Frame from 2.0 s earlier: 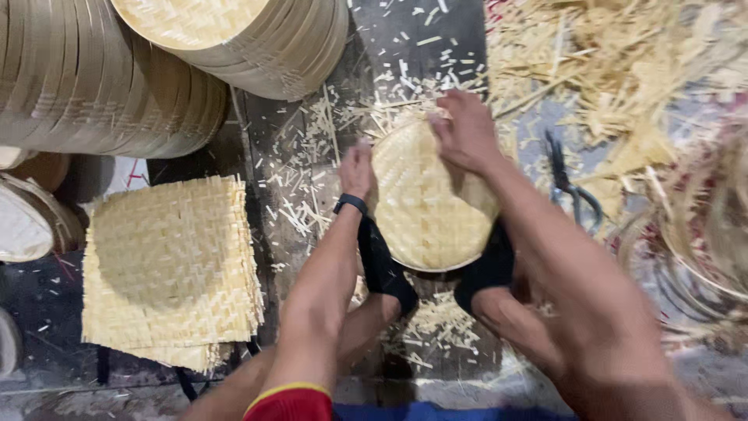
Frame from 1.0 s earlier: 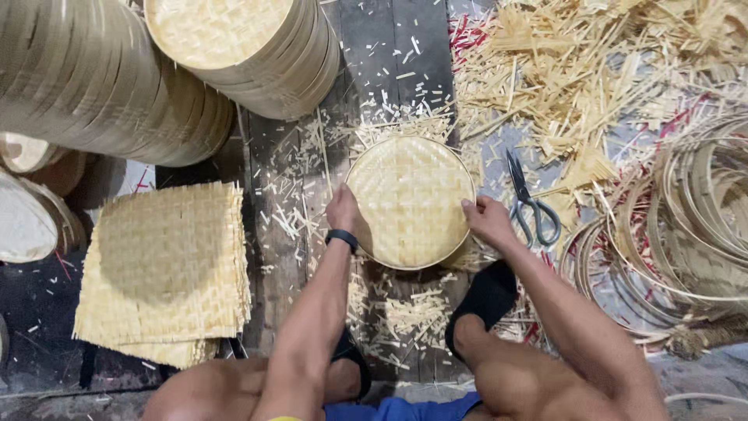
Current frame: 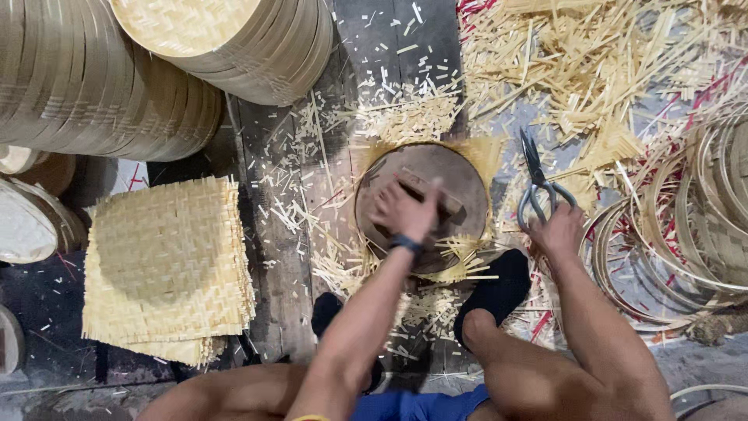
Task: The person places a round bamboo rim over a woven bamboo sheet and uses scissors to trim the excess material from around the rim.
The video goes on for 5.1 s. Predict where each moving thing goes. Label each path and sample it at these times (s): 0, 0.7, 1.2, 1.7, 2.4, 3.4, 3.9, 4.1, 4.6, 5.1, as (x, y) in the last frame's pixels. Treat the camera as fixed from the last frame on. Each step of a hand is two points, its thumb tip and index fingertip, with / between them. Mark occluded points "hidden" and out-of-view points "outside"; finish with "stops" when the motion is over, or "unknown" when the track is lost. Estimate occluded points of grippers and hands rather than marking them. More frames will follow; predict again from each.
round bamboo rim with woven sheet and wooden mold: (422, 209) (403, 209) (401, 210) (408, 203) (412, 204) (411, 215) (411, 216) (413, 220) stops
large metal scissors: (539, 180) (563, 192) (521, 208) (503, 219) (492, 203) (499, 197) (503, 195) (479, 185) (467, 175) (469, 182)
left hand: (430, 182)/(381, 180) (433, 209)/(401, 174) (431, 216)/(414, 192) (440, 217)/(426, 190) (444, 216)/(429, 189) (426, 245)/(427, 215) (424, 250)/(429, 218) (416, 256)/(429, 223) (426, 186)/(365, 184) (437, 198)/(410, 190)
right hand: (532, 217)/(555, 203) (513, 227)/(519, 228) (492, 232)/(508, 244) (496, 235)/(517, 224) (498, 219)/(514, 213) (506, 204)/(524, 198) (508, 211)/(529, 192) (502, 208)/(512, 192) (480, 196)/(501, 182) (479, 199)/(501, 185)

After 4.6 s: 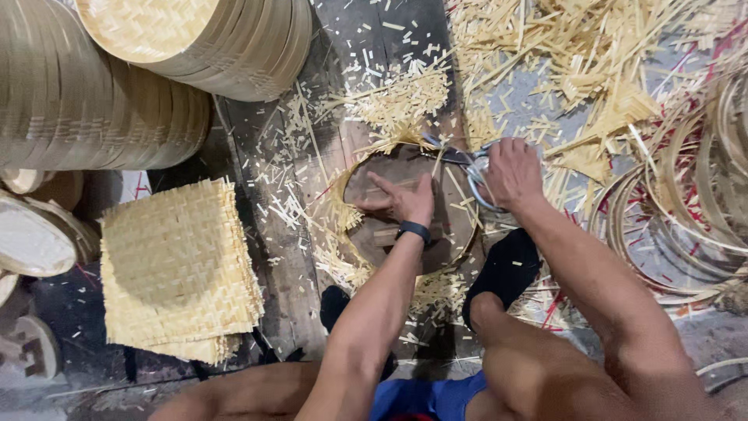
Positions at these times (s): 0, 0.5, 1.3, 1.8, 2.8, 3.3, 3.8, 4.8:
large metal scissors: (466, 158) (469, 165) (489, 171) (478, 164) (474, 167) (480, 164) (474, 174) (479, 178)
left hand: (425, 173)/(362, 177) (437, 185)/(409, 180) (450, 216)/(425, 193) (446, 232)/(432, 203) (428, 239)/(420, 191) (424, 247)/(434, 203) (414, 250)/(442, 215) (409, 259)/(441, 235)
right hand: (484, 178)/(505, 161) (483, 182)/(505, 165) (491, 183)/(519, 174) (491, 177)/(508, 165) (490, 176)/(505, 162) (499, 183)/(524, 158) (506, 189)/(512, 171) (509, 181)/(508, 174)

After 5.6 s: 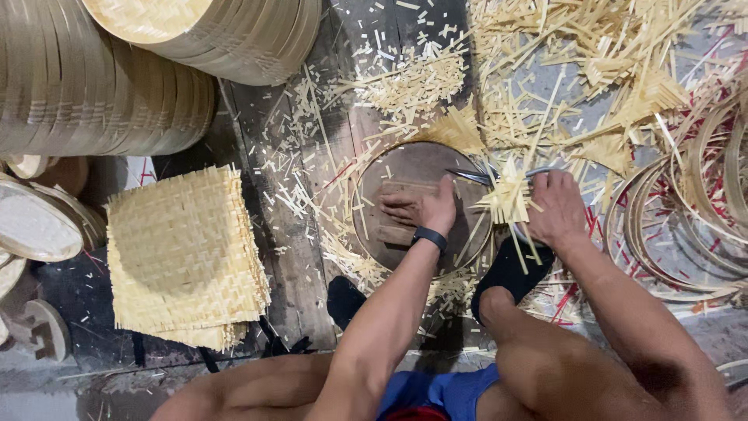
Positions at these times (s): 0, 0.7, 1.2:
large metal scissors: (501, 184) (492, 170) (490, 170)
left hand: (448, 177)/(383, 200) (450, 187)/(382, 194) (455, 202)/(387, 185)
right hand: (517, 199)/(540, 182) (520, 173)/(530, 168) (524, 170)/(529, 173)

